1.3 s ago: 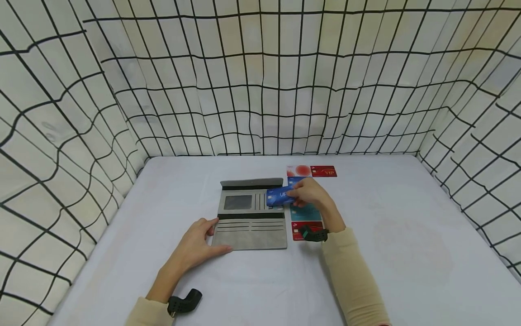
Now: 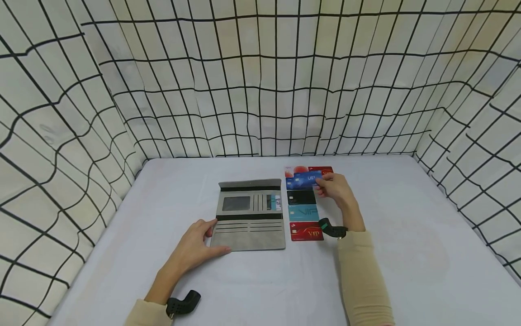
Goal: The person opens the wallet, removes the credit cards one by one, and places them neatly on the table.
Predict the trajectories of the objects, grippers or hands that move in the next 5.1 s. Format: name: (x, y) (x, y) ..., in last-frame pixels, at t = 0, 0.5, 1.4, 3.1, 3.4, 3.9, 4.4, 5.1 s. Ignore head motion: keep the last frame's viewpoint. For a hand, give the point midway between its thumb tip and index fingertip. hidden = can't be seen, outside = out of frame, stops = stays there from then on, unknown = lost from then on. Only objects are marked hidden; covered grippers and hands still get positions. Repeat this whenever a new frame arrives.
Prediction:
blue VIP card: (308, 179) (319, 178) (327, 182) stops
right hand: (308, 179) (319, 179) (328, 182) (327, 183) (326, 182) (316, 175) (303, 173) (284, 179)

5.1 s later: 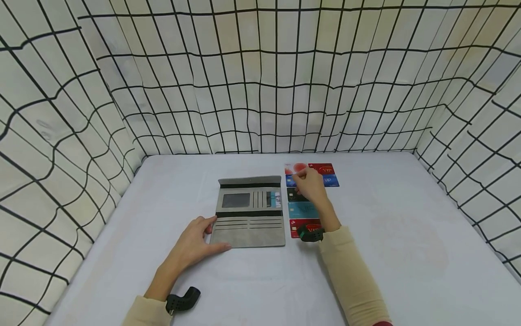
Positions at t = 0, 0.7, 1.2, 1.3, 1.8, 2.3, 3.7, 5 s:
right hand: (284, 176) (266, 186) (259, 193) (259, 193) (259, 192) (259, 192) (263, 192) (266, 192)

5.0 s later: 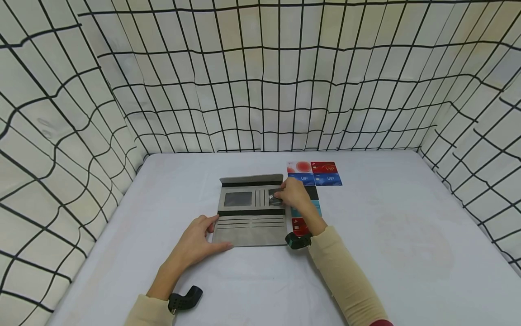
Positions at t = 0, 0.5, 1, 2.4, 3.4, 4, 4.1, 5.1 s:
black card with white VIP lettering: (275, 197) (277, 197) (281, 197) (296, 187) (322, 183) (333, 185) (334, 186) (332, 192)
right hand: (268, 191) (271, 192) (277, 194) (294, 182) (322, 180) (333, 183) (334, 184) (333, 192)

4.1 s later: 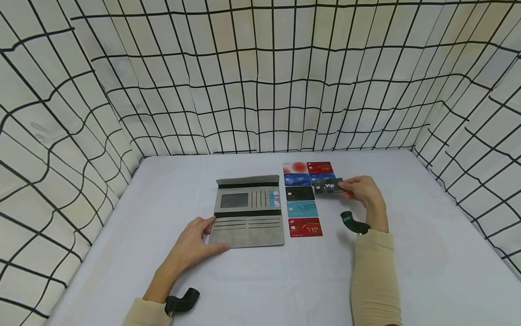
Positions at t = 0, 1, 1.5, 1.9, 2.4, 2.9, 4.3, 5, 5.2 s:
right hand: (330, 184) (329, 191) (329, 193) (327, 186) (323, 182) (314, 178) (287, 177) (269, 185) (266, 187)

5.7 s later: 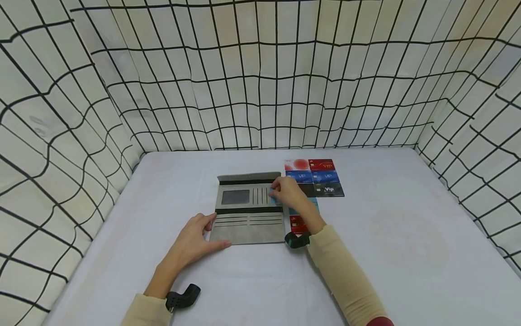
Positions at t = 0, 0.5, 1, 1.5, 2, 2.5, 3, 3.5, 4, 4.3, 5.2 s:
turquoise VIP card: (273, 196) (272, 195) (273, 196) (274, 196) (275, 196) (277, 195) (279, 194) (283, 193) (285, 194) (289, 193) (331, 198)
right hand: (261, 190) (261, 191) (262, 192) (264, 191) (264, 190) (270, 189) (275, 188) (281, 186) (284, 185) (290, 183) (332, 189)

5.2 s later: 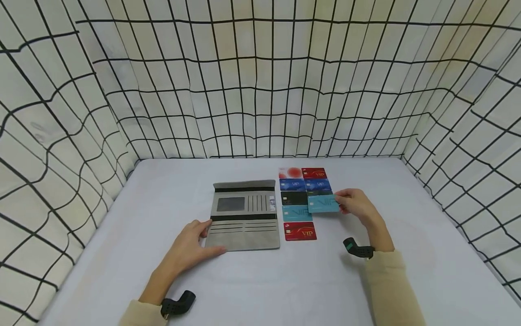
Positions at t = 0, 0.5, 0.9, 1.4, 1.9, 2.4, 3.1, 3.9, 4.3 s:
right hand: (324, 196) (328, 202) (328, 203) (328, 203) (328, 203) (317, 194) (294, 192) (270, 195) (262, 198)

